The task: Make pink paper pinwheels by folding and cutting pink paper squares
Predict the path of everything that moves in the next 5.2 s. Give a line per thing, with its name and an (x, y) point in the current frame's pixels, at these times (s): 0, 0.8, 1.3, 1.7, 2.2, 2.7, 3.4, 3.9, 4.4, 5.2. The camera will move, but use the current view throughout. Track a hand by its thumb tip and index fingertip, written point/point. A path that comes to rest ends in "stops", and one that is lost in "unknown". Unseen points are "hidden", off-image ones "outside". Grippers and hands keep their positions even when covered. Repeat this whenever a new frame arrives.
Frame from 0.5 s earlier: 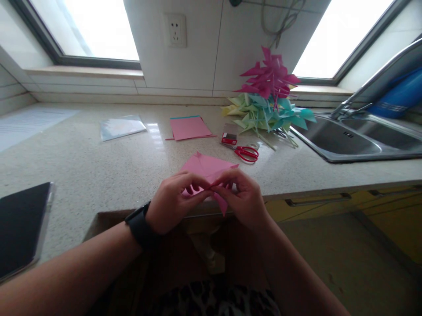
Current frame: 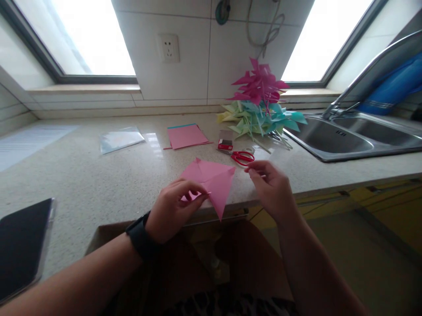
pink paper pinwheel, partly folded: (208, 183) (211, 185) (212, 188) stops
left hand: (202, 197)/(206, 196) (205, 198)/(208, 197) (206, 201)/(208, 201) (207, 200)/(207, 199) (207, 200)/(207, 198) (207, 201)/(211, 197) (209, 204)/(212, 201) stops
right hand: (248, 170)/(245, 169) (236, 176)/(229, 170) (236, 184)/(233, 185) (233, 180)/(230, 184) (229, 187)/(224, 185) (220, 192)/(220, 185) (218, 194)/(219, 192) stops

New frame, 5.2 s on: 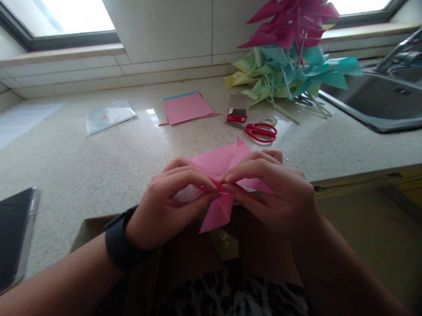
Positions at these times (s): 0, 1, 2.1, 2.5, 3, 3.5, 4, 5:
pink paper pinwheel, partly folded: (222, 178) (221, 182) (221, 185) (221, 182) (221, 176) (214, 168) (211, 167) (205, 166)
left hand: (216, 197)/(219, 192) (216, 193)/(212, 169) (215, 193)/(214, 171) (214, 191)/(214, 171) (209, 189)/(219, 175) (211, 191)/(220, 177) (210, 190)/(219, 179) (207, 191)/(220, 183)
right hand: (228, 183)/(228, 185) (226, 191)/(227, 181) (269, 149)/(264, 157) (240, 158)/(240, 156) (240, 175)/(240, 176) (240, 177)/(240, 178) (238, 175)/(237, 175) (235, 193)/(227, 184)

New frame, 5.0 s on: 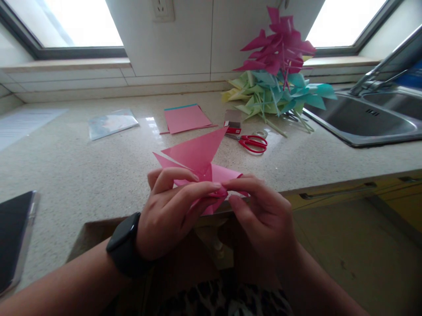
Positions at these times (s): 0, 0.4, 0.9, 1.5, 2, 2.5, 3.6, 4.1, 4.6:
pink paper pinwheel, partly folded: (204, 173) (205, 173) (204, 173) (204, 171) (204, 171) (205, 170) (210, 175) (212, 173) (216, 172)
left hand: (205, 196)/(217, 187) (207, 199)/(220, 191) (207, 199)/(220, 191) (208, 194)/(216, 185) (209, 191)/(215, 185) (210, 193)/(213, 181) (213, 201)/(215, 193) (212, 199)/(216, 188) (206, 192)/(206, 175)
right hand: (230, 197)/(223, 188) (224, 202)/(223, 193) (224, 203)/(221, 192) (223, 200)/(223, 190) (223, 199)/(223, 191) (224, 194)/(225, 187) (223, 202)/(216, 200) (224, 200)/(223, 202) (224, 189)/(225, 190)

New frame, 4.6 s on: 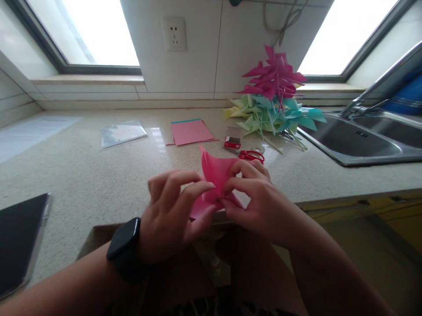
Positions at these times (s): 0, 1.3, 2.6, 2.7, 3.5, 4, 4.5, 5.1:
pink paper pinwheel, partly folded: (218, 184) (217, 181) (219, 190) (219, 190) (217, 189) (220, 187) (221, 188) (223, 193)
left hand: (208, 202)/(209, 187) (210, 194)/(212, 195) (203, 194)/(203, 201) (203, 195)/(202, 200) (204, 197)/(204, 200) (206, 202)/(211, 201) (207, 207)/(210, 204) (210, 212)/(213, 211)
right hand: (224, 200)/(225, 201) (245, 173)/(246, 156) (236, 175)/(231, 168) (235, 175)/(233, 170) (235, 181)/(233, 174) (240, 184)/(239, 175) (238, 198)/(236, 192) (237, 189)/(245, 176)

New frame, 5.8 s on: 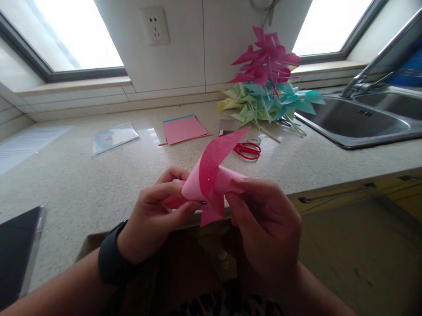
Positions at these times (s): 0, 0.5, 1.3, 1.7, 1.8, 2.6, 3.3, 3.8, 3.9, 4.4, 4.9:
pink paper pinwheel, partly folded: (210, 184) (213, 190) (216, 190) (218, 193) (219, 194) (223, 197) (218, 191) (220, 192) stops
left hand: (196, 204)/(198, 202) (200, 214)/(201, 212) (202, 218)/(205, 217) (202, 218)/(206, 219) (203, 219)/(206, 220) (206, 218)/(207, 223) (202, 211)/(205, 213) (203, 212)/(206, 215) stops
right hand: (231, 198)/(233, 183) (235, 199)/(235, 183) (230, 204)/(222, 196) (233, 216)/(225, 209) (235, 220)/(228, 213) (234, 223)/(228, 215) (224, 227)/(223, 211) (226, 224)/(226, 211) (226, 223)/(226, 209) stops

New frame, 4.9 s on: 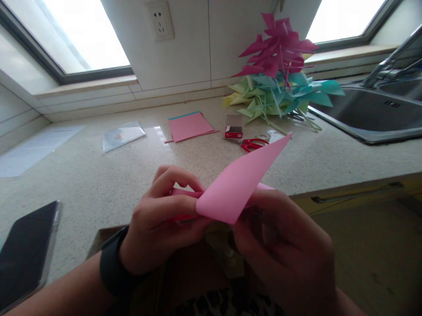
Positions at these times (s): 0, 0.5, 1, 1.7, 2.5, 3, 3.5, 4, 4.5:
pink paper pinwheel, partly folded: (228, 193) (226, 191) (223, 189) (216, 187) (216, 186) (218, 187) (219, 189) (218, 184) (221, 184)
left hand: (211, 211)/(214, 216) (207, 208)/(212, 215) (209, 207)/(212, 212) (210, 206)/(212, 195) (210, 208)/(211, 205) (209, 211)/(210, 209) (208, 213)/(207, 211) (208, 207)/(209, 204) (212, 204)/(218, 201)
right hand: (235, 222)/(232, 206) (233, 221)/(230, 205) (231, 217)/(231, 203) (229, 209)/(228, 192) (226, 213)/(227, 188) (228, 218)/(234, 199) (229, 224)/(232, 206) (227, 216)/(235, 195) (226, 205)/(233, 186)

